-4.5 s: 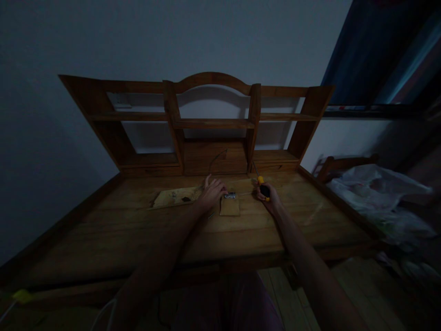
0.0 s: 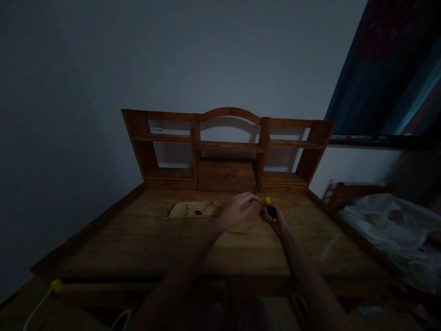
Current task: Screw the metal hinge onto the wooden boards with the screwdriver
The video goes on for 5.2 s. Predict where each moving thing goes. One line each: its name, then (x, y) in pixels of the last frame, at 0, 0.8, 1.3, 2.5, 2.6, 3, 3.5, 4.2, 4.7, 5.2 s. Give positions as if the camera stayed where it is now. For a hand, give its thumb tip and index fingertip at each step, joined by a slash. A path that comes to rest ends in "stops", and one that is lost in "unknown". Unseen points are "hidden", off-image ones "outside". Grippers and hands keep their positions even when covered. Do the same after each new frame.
yellow and black screwdriver: (270, 209) (259, 209) (253, 215) (268, 221) stops
small wooden board with metal hinge: (238, 227) (238, 227) (238, 227) (232, 215) (229, 211) (228, 204) (230, 205) stops
left hand: (249, 205)/(254, 205) (236, 214)/(236, 215) (235, 214)/(235, 215) (232, 206)/(234, 206) (230, 202)/(232, 202) (225, 198)/(229, 195) (226, 198)/(225, 202) (228, 199)/(227, 201) stops
right hand: (268, 201)/(263, 206) (257, 211)/(260, 209) (252, 215)/(252, 211) (244, 212)/(248, 203) unknown

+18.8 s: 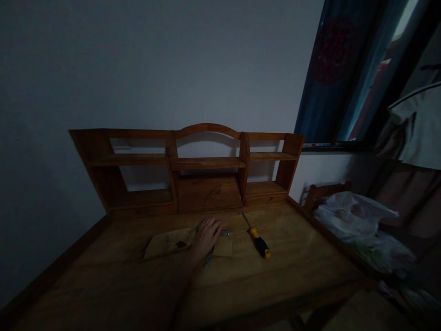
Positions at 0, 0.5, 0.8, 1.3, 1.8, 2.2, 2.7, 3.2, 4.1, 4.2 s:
small wooden board with metal hinge: (223, 245) (223, 245) (223, 245) (224, 227) (223, 227) stops
left hand: (222, 225)/(226, 222) (227, 234)/(231, 232) (226, 235)/(231, 234) (222, 231)/(226, 229) (217, 224)/(221, 223) (218, 221)/(219, 220) (213, 220)/(216, 223) stops

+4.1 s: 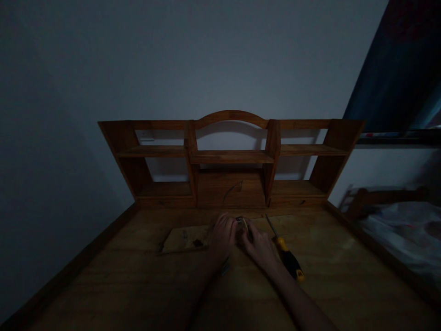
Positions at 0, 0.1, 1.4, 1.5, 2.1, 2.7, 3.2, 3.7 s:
small wooden board with metal hinge: (241, 230) (241, 231) (246, 230) (246, 230) (244, 236) (250, 248) (250, 247) (249, 243)
left hand: (235, 224)/(238, 228) (235, 223)/(237, 228) (229, 218)/(234, 219) (229, 218)/(234, 219) (231, 221)/(235, 219) (225, 264)/(228, 264) (228, 270)/(230, 268) (228, 272)/(230, 260)
right hand: (246, 232)/(244, 220) (246, 233)/(245, 221) (248, 227)/(249, 223) (247, 226)/(249, 223) (245, 226)/(247, 222) (253, 239)/(255, 233) stops

